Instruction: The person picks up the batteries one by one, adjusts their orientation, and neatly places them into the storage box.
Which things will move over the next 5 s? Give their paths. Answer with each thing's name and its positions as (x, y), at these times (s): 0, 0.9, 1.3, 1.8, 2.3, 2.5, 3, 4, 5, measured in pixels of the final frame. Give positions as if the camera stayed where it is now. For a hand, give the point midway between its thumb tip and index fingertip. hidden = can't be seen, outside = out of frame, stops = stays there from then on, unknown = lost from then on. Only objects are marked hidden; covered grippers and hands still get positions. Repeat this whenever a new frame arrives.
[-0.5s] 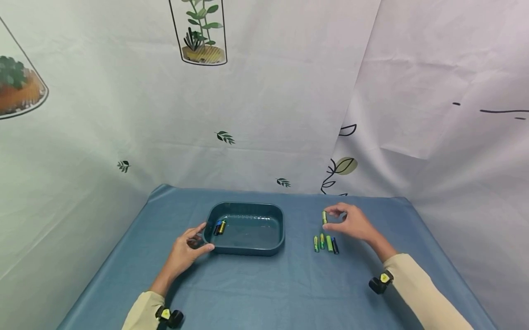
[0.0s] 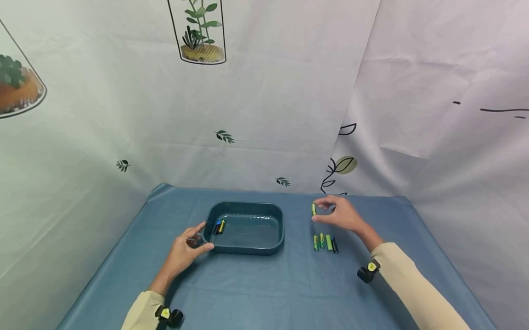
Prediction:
yellow-green battery: (314, 210) (298, 204) (290, 203) (277, 201) (264, 201) (258, 200) (247, 202) (231, 214) (226, 219)
right hand: (311, 213) (294, 208) (286, 206) (272, 205) (259, 204) (254, 204) (242, 205) (225, 218) (220, 223)

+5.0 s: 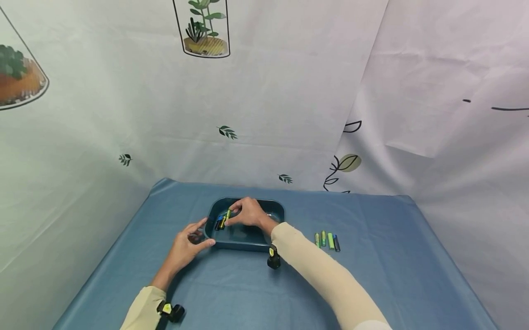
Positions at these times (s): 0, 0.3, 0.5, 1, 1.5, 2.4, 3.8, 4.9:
right hand: (222, 219) (221, 219) (221, 221) (220, 222) (220, 224) (220, 225) (248, 210) (326, 219)

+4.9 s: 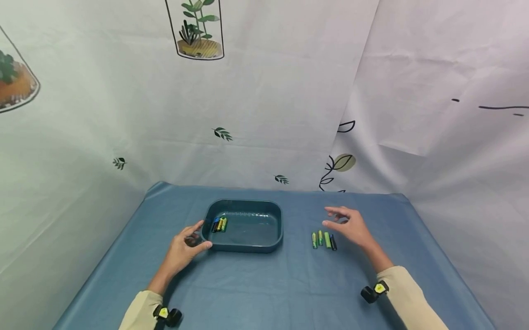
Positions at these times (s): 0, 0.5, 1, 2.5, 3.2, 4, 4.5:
black and blue battery: (333, 242) (333, 242) (333, 242) (335, 238) (332, 225) (314, 210) (299, 206)
right hand: (322, 218) (334, 231) (332, 238) (332, 242) (329, 228) (311, 212) (297, 209)

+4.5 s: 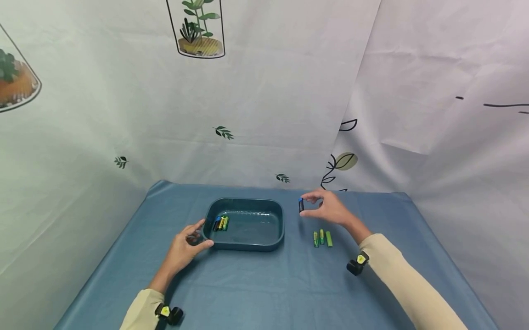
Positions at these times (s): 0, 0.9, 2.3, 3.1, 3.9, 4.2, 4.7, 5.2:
black and blue battery: (301, 205) (275, 200) (244, 207) (236, 212) (232, 216) (231, 216) stops
right hand: (298, 208) (270, 203) (240, 209) (230, 215) (226, 219) (224, 220) stops

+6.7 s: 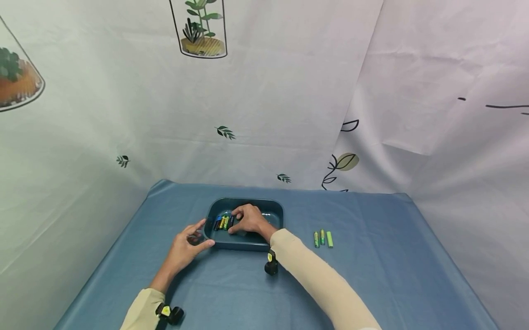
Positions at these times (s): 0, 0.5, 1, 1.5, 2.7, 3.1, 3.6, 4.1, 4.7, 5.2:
plain light green battery: (330, 239) (330, 239) (330, 239) (330, 239) (330, 239) (330, 239) (331, 238) (331, 236) (324, 221) (312, 212)
right hand: (224, 225) (230, 219) (257, 213) (293, 217) (329, 238) (326, 241) (327, 242) (328, 240) (321, 225) (308, 215)

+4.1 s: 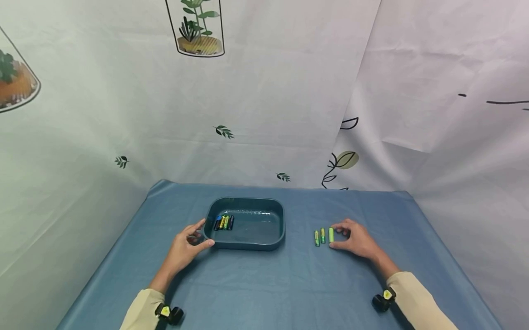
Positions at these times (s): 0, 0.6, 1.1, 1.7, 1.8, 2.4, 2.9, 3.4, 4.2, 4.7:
plain light green battery: (331, 235) (324, 220) (311, 211) (294, 206) (291, 205) (274, 205) (263, 205) (255, 207) (246, 211) (241, 212)
right hand: (328, 239) (321, 224) (308, 215) (290, 209) (287, 208) (268, 209) (258, 209) (250, 210) (240, 213) (235, 215)

